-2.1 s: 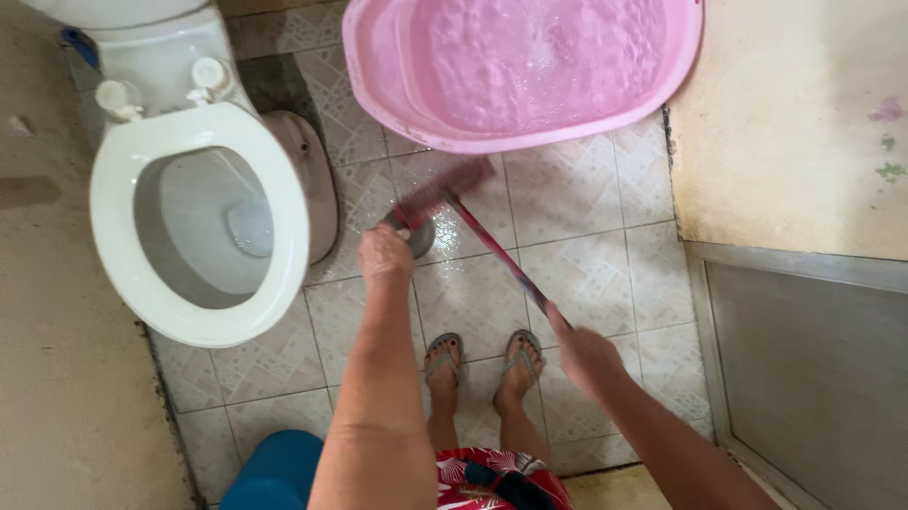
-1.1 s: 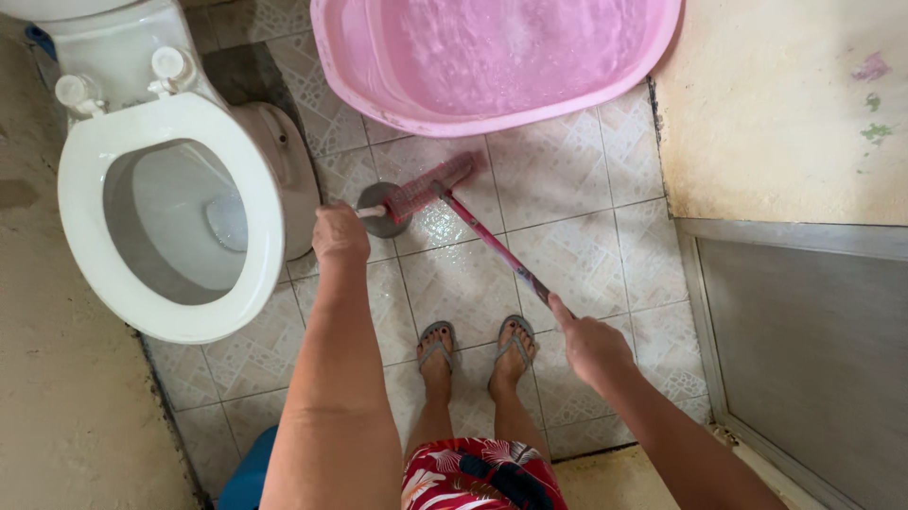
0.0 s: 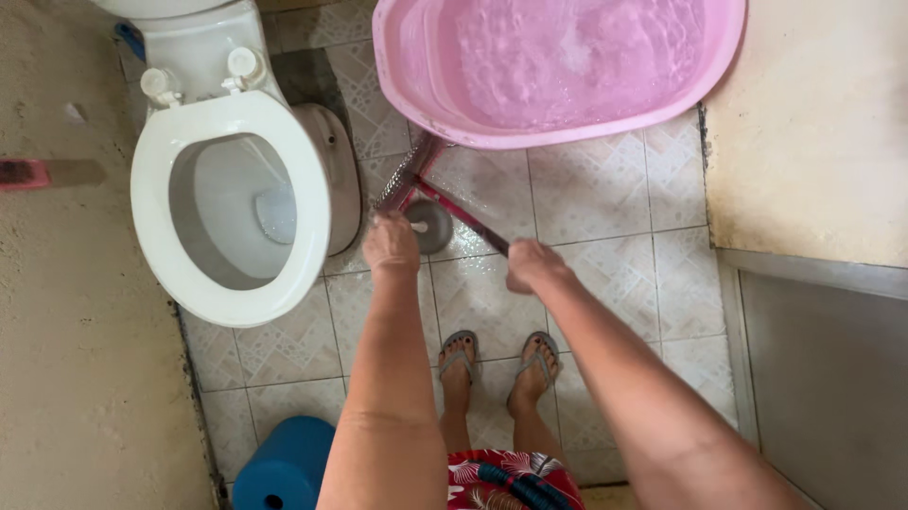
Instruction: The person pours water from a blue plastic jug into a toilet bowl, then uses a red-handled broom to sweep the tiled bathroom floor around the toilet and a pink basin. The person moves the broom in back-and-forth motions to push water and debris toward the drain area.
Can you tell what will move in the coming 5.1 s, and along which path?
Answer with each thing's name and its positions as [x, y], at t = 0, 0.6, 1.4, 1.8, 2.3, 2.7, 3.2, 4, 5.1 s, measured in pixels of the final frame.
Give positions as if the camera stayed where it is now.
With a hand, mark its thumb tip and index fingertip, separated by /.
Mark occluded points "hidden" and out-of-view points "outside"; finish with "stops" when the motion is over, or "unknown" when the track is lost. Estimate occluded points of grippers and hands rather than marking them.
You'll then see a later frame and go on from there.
red-handled broom: [457, 211] [516, 203] [521, 201] [510, 201] [534, 210] [542, 212] [539, 211] [550, 224] [501, 201]
gray plunger with white handle: [418, 227] [420, 214] [413, 215] [424, 215] [433, 213] [459, 240] [453, 228] [427, 222] [426, 226]
left hand: [399, 222]/[390, 216] [401, 225]/[396, 223] [399, 219]/[397, 224] [415, 213]/[405, 220] [417, 224]/[414, 226] [437, 240]/[433, 245] [422, 224]/[418, 224] [407, 221]/[399, 226] [405, 236]/[406, 230]
right hand: [518, 273]/[518, 257] [613, 278]/[585, 247] [661, 280]/[622, 235] [621, 268]/[598, 241] [640, 265]/[611, 235] [659, 275]/[623, 244] [664, 275]/[622, 241] [691, 278]/[642, 246] [620, 275]/[585, 235]

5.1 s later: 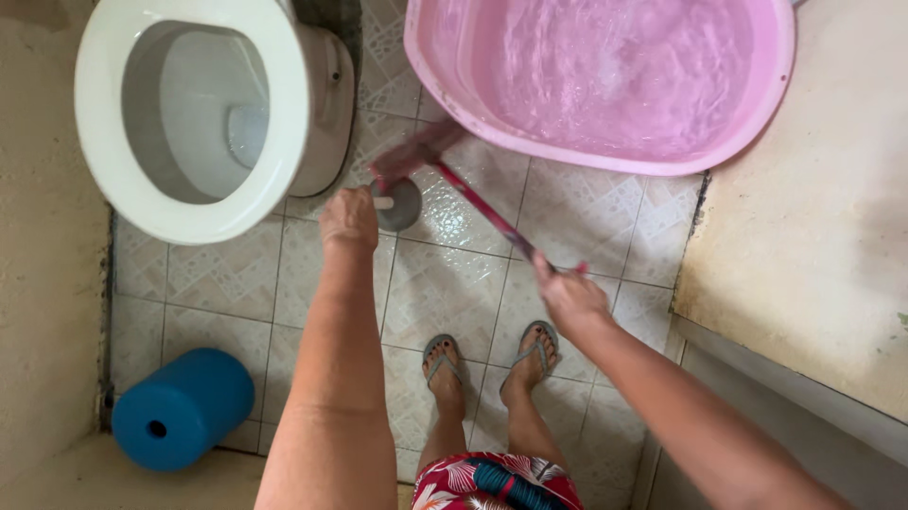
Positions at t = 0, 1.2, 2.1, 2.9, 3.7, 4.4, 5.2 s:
red-handled broom: [470, 195] [476, 187] [523, 232] [488, 213] [447, 190] [505, 248] [485, 186]
left hand: [361, 209]/[364, 201] [379, 210]/[385, 205] [368, 209]/[375, 198] [354, 205]/[353, 202] [376, 199]/[361, 188] [378, 199]/[362, 196] [365, 199]/[362, 197]
right hand: [568, 299]/[544, 251] [578, 278]/[556, 233] [628, 327]/[603, 280] [584, 324]/[564, 275] [525, 291]/[514, 247] [590, 356]/[574, 304] [567, 293]/[549, 245]

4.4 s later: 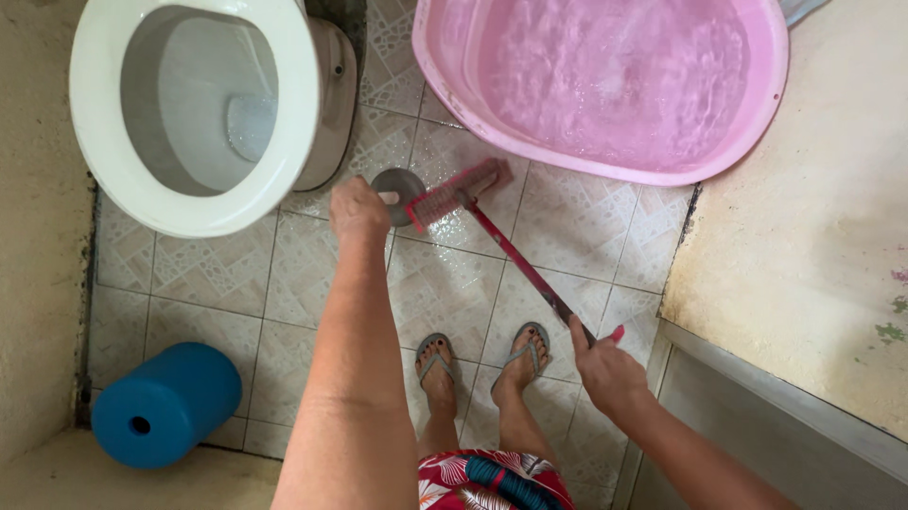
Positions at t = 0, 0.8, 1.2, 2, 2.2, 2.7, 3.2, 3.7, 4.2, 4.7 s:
red-handled broom: [511, 251] [494, 188] [497, 200] [470, 195] [523, 234] [490, 220] [513, 233] [497, 215] [489, 180] [484, 193]
left hand: [386, 197]/[369, 193] [373, 197]/[369, 194] [370, 202]/[366, 200] [371, 203]/[372, 205] [377, 208]/[369, 204] [367, 193]/[364, 185] [369, 197]/[367, 190] [362, 200]/[359, 193] stops
right hand: [594, 362]/[579, 309] [572, 298]/[555, 249] [578, 307]/[563, 261] [567, 302]/[546, 256] [626, 339]/[597, 293] [596, 335]/[564, 281] [613, 350]/[589, 299] [600, 333]/[574, 283] [585, 284]/[568, 240] [573, 310]/[554, 261]

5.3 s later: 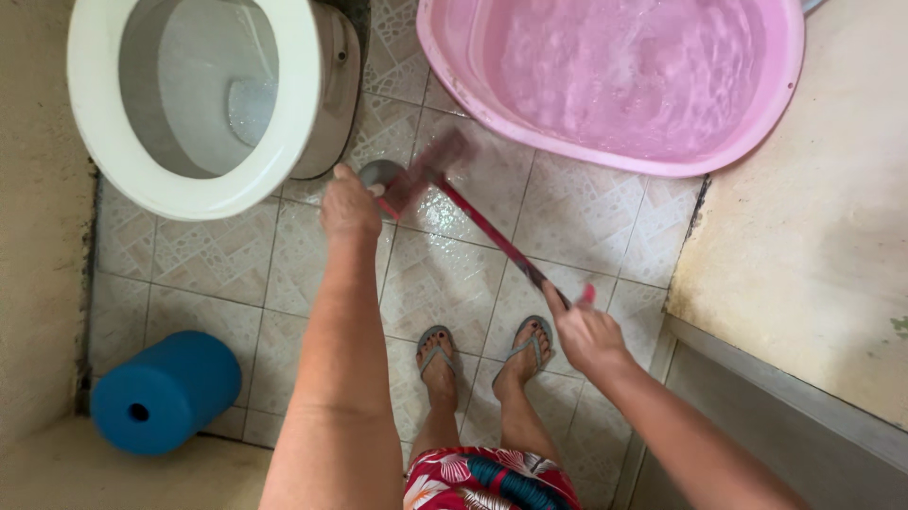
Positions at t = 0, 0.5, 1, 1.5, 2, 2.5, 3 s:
red-handled broom: [481, 222] [485, 222] [633, 232] [809, 290] [800, 303] [787, 350] [787, 350]
gray plunger with white handle: [376, 187] [374, 194] [469, 196] [600, 217] [597, 249] [519, 263] [311, 296]
left hand: [366, 194]/[342, 184] [361, 194]/[351, 188] [459, 205]/[458, 196] [587, 242]/[589, 222] [592, 275]/[597, 257] [512, 288]/[514, 271] [345, 317]/[341, 305]
right hand: [578, 324]/[551, 272] [592, 309]/[560, 267] [696, 266]/[689, 245] [843, 310]/[840, 288] [787, 308]/[771, 268] [587, 291]/[574, 273] [382, 254]/[376, 242]

